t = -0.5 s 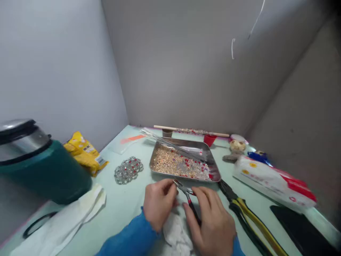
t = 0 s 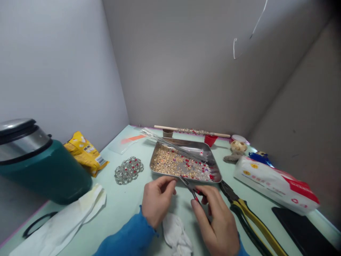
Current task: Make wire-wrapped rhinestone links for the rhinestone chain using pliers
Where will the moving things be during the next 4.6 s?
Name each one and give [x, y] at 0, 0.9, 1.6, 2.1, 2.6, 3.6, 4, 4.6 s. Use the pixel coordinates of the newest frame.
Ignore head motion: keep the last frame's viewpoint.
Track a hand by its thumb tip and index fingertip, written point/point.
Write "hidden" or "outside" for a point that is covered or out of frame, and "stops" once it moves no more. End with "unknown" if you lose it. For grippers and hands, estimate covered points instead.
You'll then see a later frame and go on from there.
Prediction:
small black-and-red needle-nose pliers: [196, 195] [195, 201] [195, 198] [193, 204] [192, 200] [202, 203] stops
wire-wrapped rhinestone link piece: [176, 178] [176, 181] [176, 181] [175, 180] [177, 179] [180, 191] stops
left hand: [175, 181]/[178, 182] [178, 183]/[180, 188] [178, 181]/[178, 187] [177, 182]/[177, 187] [179, 181]/[179, 186] [178, 193]/[181, 198] [179, 195]/[182, 202] [182, 194]/[181, 199]
right hand: [196, 202]/[195, 189] [194, 203]/[192, 195] [195, 201]/[192, 192] [190, 205]/[186, 197] [190, 201]/[186, 202] [202, 208]/[196, 200] [204, 210]/[197, 200] [203, 208]/[199, 204]

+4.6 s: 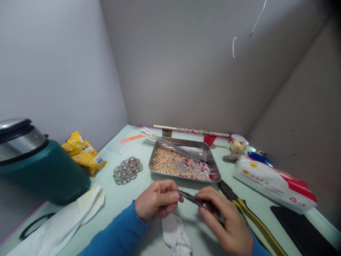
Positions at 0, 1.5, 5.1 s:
small black-and-red needle-nose pliers: [201, 203] [193, 199] [203, 228]
large green-and-yellow pliers: [245, 211] [245, 211] [227, 230]
wire-wrapped rhinestone link piece: [178, 191] [178, 181] [191, 174]
left hand: [182, 194]/[180, 199] [182, 183]/[181, 191] [195, 183]/[197, 191]
right hand: [202, 208]/[198, 204] [194, 201]/[191, 205] [221, 245]/[208, 209]

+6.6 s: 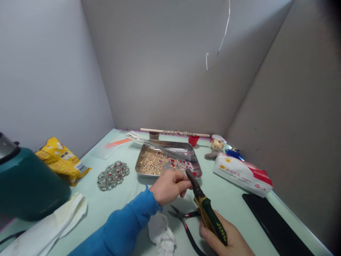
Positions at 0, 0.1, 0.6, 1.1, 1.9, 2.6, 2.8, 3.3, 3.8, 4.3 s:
large green-and-yellow pliers: [209, 214] [209, 214] [215, 220] [215, 219] [207, 216] [217, 219] [203, 218] [206, 218] [211, 217] [213, 220]
wire-wrapped rhinestone link piece: [188, 176] [188, 176] [194, 183] [195, 183] [195, 179] [195, 176] hidden hidden hidden [192, 175]
left hand: [191, 184]/[194, 192] [192, 184]/[193, 194] [195, 185]/[197, 194] [194, 183]/[196, 192] [188, 183]/[185, 186] [195, 183]/[195, 185] [182, 188]/[181, 191] [185, 189]/[185, 192] [191, 186]/[191, 191] [193, 184]/[194, 188]
right hand: [201, 225]/[203, 229] [200, 226]/[202, 227] [205, 231]/[207, 231] [206, 230]/[205, 228] [203, 227]/[200, 218] [208, 231]/[206, 227] [200, 228]/[198, 220] [201, 228]/[198, 218] [203, 229]/[201, 222] [204, 229]/[205, 235]

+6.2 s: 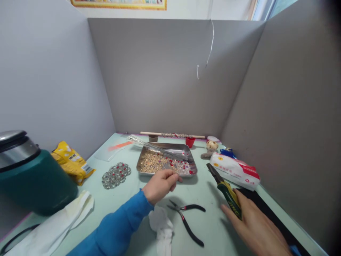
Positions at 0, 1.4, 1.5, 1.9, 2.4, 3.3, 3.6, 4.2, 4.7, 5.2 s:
small black-and-red needle-nose pliers: [186, 215] [176, 191] [176, 192] [177, 195] [176, 195] [178, 195] [177, 193] [175, 193] [178, 193] [178, 191]
large green-and-yellow pliers: [229, 194] [216, 196] stops
wire-wrapped rhinestone link piece: [180, 178] [161, 180] stops
left hand: [180, 175]/[182, 183] [161, 178]/[162, 187] [162, 178]/[163, 187] [163, 181]/[163, 189] [163, 180]/[164, 189] [165, 182]/[164, 192] [164, 181]/[167, 189] [163, 183]/[163, 190] [165, 183]/[163, 193] [163, 179]/[166, 188]
right hand: [222, 202]/[228, 190] [177, 194]/[171, 188] [177, 195]/[172, 190] [176, 198]/[172, 193] [176, 199]/[172, 195] [178, 200]/[174, 195] [177, 196]/[173, 195] [176, 197]/[171, 193] [178, 195]/[173, 193] [177, 193]/[170, 189]

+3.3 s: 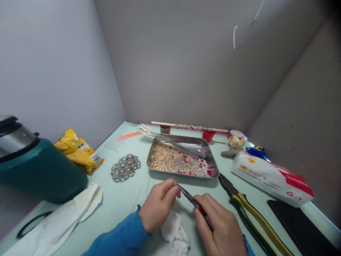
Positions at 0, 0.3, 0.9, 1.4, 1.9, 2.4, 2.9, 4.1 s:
right hand: [197, 211]/[191, 203] [196, 207]/[190, 203] [194, 207]/[187, 199] [197, 205]/[191, 200] [197, 203]/[187, 195] [197, 205]/[189, 200] [197, 208]/[192, 208] [191, 206]/[185, 197]

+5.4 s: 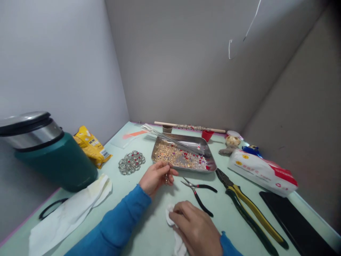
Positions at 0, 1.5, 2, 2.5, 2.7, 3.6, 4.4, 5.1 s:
crumpled white wipe: [174, 227] [146, 254] [194, 186] [201, 173] [197, 173] [198, 181] [198, 183] [199, 194]
wire-wrapped rhinestone link piece: [167, 178] [154, 162] [171, 163] [184, 163] hidden hidden hidden [185, 190]
left hand: [173, 165]/[172, 166] [161, 150]/[162, 150] unknown
right hand: [177, 225]/[169, 221] [144, 246]/[141, 246] [203, 186]/[192, 170] [205, 170]/[196, 162] [197, 163]/[189, 159] [225, 161]/[195, 149] [220, 163]/[187, 154] [240, 160]/[206, 148]

